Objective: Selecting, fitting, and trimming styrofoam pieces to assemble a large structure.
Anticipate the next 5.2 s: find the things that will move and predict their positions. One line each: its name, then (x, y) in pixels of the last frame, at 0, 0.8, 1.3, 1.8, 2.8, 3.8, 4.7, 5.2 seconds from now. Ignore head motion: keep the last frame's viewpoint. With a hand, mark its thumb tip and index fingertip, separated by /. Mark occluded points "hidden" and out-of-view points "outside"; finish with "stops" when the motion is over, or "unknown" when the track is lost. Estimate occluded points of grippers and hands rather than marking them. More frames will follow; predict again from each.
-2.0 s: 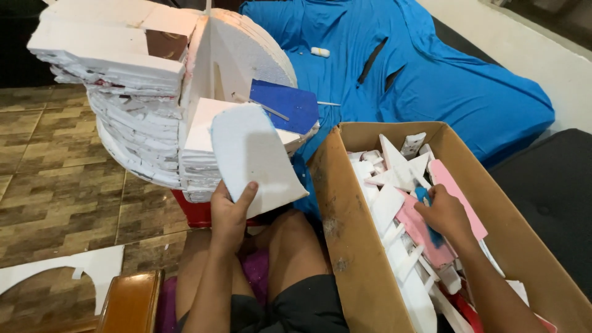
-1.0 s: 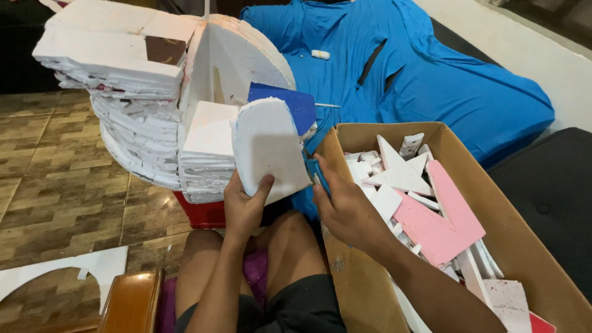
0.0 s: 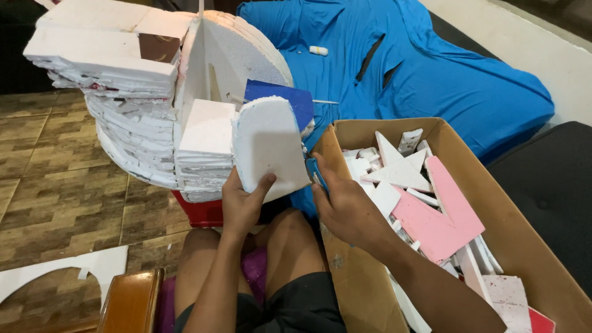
white arch-shaped styrofoam piece: (269, 148) (269, 145) (271, 138) (272, 134) (251, 117) (260, 120) (293, 102) (323, 91)
blue utility knife: (316, 174) (311, 175) (309, 175) (310, 177) (312, 178) (311, 181) (336, 174) (400, 188)
left hand: (271, 174)/(262, 164) (271, 171)/(263, 159) (273, 165)/(263, 152) (274, 163)/(264, 146) (256, 147)/(247, 141) (263, 148)/(258, 143) (293, 130)/(281, 129) (322, 122)/(309, 118)
right hand: (319, 185)/(317, 154) (311, 188)/(311, 156) (310, 186)/(310, 158) (312, 192)/(311, 166) (312, 189)/(313, 150) (309, 192)/(309, 162) (336, 188)/(338, 164) (382, 175)/(395, 142)

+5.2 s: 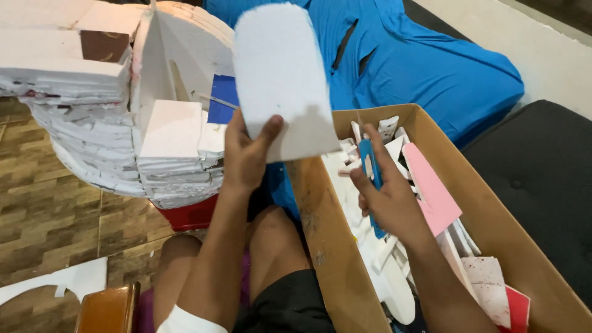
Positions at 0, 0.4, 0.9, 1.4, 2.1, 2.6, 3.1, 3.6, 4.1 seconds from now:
white arch-shaped styrofoam piece: (284, 85) (310, 109) (317, 113) (310, 127) (318, 172) (180, 131) (176, 127) stops
blue utility knife: (371, 180) (369, 182) (380, 172) (432, 161) (347, 164) (311, 196) (308, 200) stops
left hand: (284, 118)/(273, 114) (305, 133)/(297, 131) (315, 141)/(305, 138) (313, 154)/(297, 141) (316, 198)/(293, 169) (173, 152)/(147, 141) (162, 136)/(137, 135) (203, 157)/(189, 140) (206, 156)/(188, 144)
right hand: (352, 169)/(364, 133) (354, 167)/(346, 168) (356, 166)/(358, 169) (387, 170)/(397, 168) (327, 196)/(327, 185) (290, 199)/(286, 193) (287, 202)/(283, 201) stops

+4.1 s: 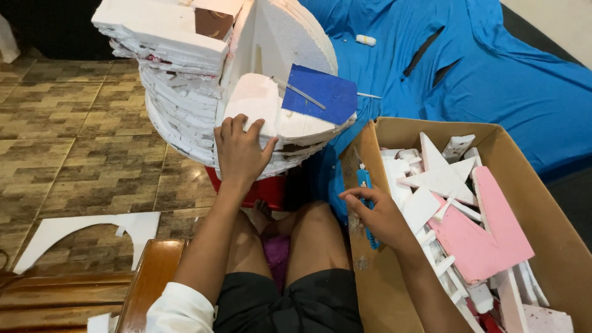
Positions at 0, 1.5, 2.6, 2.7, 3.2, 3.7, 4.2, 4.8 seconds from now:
white arch-shaped styrofoam piece: (252, 105) (252, 104) (274, 105) (293, 111) (314, 138) (305, 125) (326, 131) (330, 136)
blue utility knife: (367, 202) (367, 201) (377, 185) (376, 176) (361, 167) (358, 175) (377, 178) (375, 174)
left hand: (274, 138)/(261, 124) (266, 139)/(255, 116) (289, 157)/(273, 134) (310, 177)/(291, 153) (317, 173)/(306, 148) (308, 157)/(305, 152) (328, 162)/(325, 160) (337, 165)/(329, 167)
right hand: (348, 197)/(343, 198) (348, 198)/(344, 199) (358, 181)/(351, 175) (354, 171)/(348, 161) (334, 175)/(347, 168) (361, 189)/(370, 152) (377, 184)/(381, 162) (375, 179)/(378, 160)

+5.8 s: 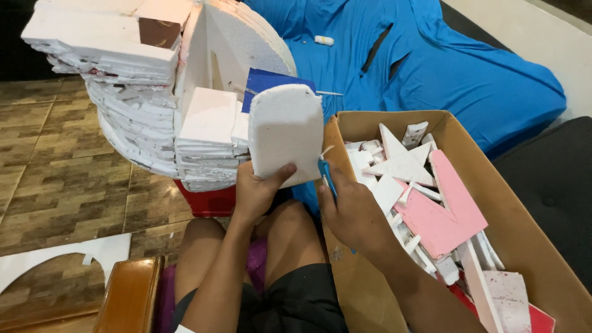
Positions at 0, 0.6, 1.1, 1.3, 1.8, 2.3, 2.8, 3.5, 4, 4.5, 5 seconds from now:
white arch-shaped styrofoam piece: (286, 135) (284, 132) (292, 115) (315, 104) (347, 101) (390, 102) (350, 126) (250, 121) (208, 120) (210, 118) (212, 118)
blue utility knife: (327, 178) (326, 183) (338, 173) (357, 173) (379, 172) (379, 182) (410, 183) (365, 190) (342, 208) stops
left hand: (296, 165)/(288, 169) (296, 162)/(287, 169) (304, 148)/(293, 159) (327, 140)/(313, 156) (356, 138)/(341, 150) (389, 147)/(367, 157) (357, 155)/(340, 140) (257, 140)/(224, 132) (202, 122)/(174, 124) (200, 118)/(165, 119) (234, 157)/(228, 125)
right hand: (325, 184)/(326, 166) (325, 189)/(325, 176) (336, 182)/(337, 168) (354, 182)/(356, 165) (375, 182)/(378, 164) (378, 192)/(380, 181) (399, 174)/(403, 144) (348, 186)/(344, 184) (325, 204)/(320, 205) (322, 206)/(318, 208) (323, 208)/(319, 209)

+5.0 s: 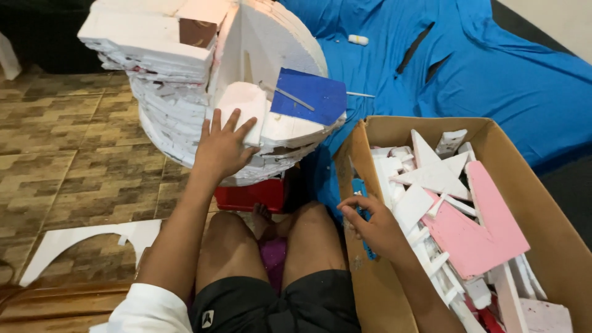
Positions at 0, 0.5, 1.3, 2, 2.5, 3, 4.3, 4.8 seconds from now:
left hand: (259, 152)/(254, 120) (266, 141)/(255, 120) (263, 149)/(251, 121) (209, 132)/(205, 138) (220, 123)/(213, 139) (252, 154)/(249, 128) (258, 141)/(253, 123) (263, 143)/(251, 122)

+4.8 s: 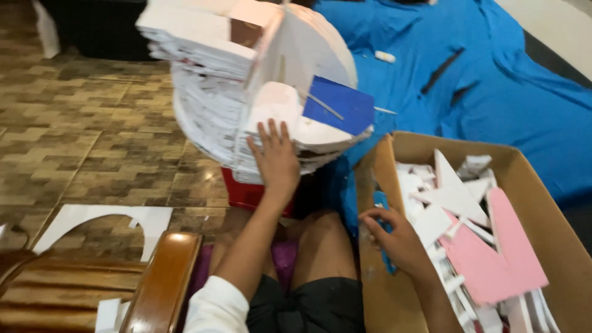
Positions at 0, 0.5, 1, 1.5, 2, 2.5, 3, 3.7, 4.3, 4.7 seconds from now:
white arch-shaped styrofoam piece: (274, 111) (273, 112) (276, 113) (285, 116) (339, 172) (308, 169) (323, 166) (433, 165) (425, 164) (420, 164)
blue utility knife: (384, 225) (388, 223) (389, 223) (392, 222) (383, 179) (369, 178) (369, 177) (492, 181) (473, 195) (464, 196)
left hand: (291, 144)/(282, 123) (295, 141)/(282, 121) (294, 141)/(282, 122) (286, 139)/(285, 123) (325, 203)/(314, 180) (311, 176)/(303, 164) (323, 172)/(319, 157) (429, 180)/(426, 162) (422, 177)/(420, 158) (416, 176)/(414, 158)
right hand: (366, 220)/(361, 220) (370, 220)/(364, 219) (371, 219)/(366, 220) (375, 217)/(369, 216) (352, 181)/(358, 181) (372, 188)/(373, 152) (367, 192)/(374, 154) (489, 196)/(481, 180) (476, 211)/(480, 182) (464, 208)/(470, 181)

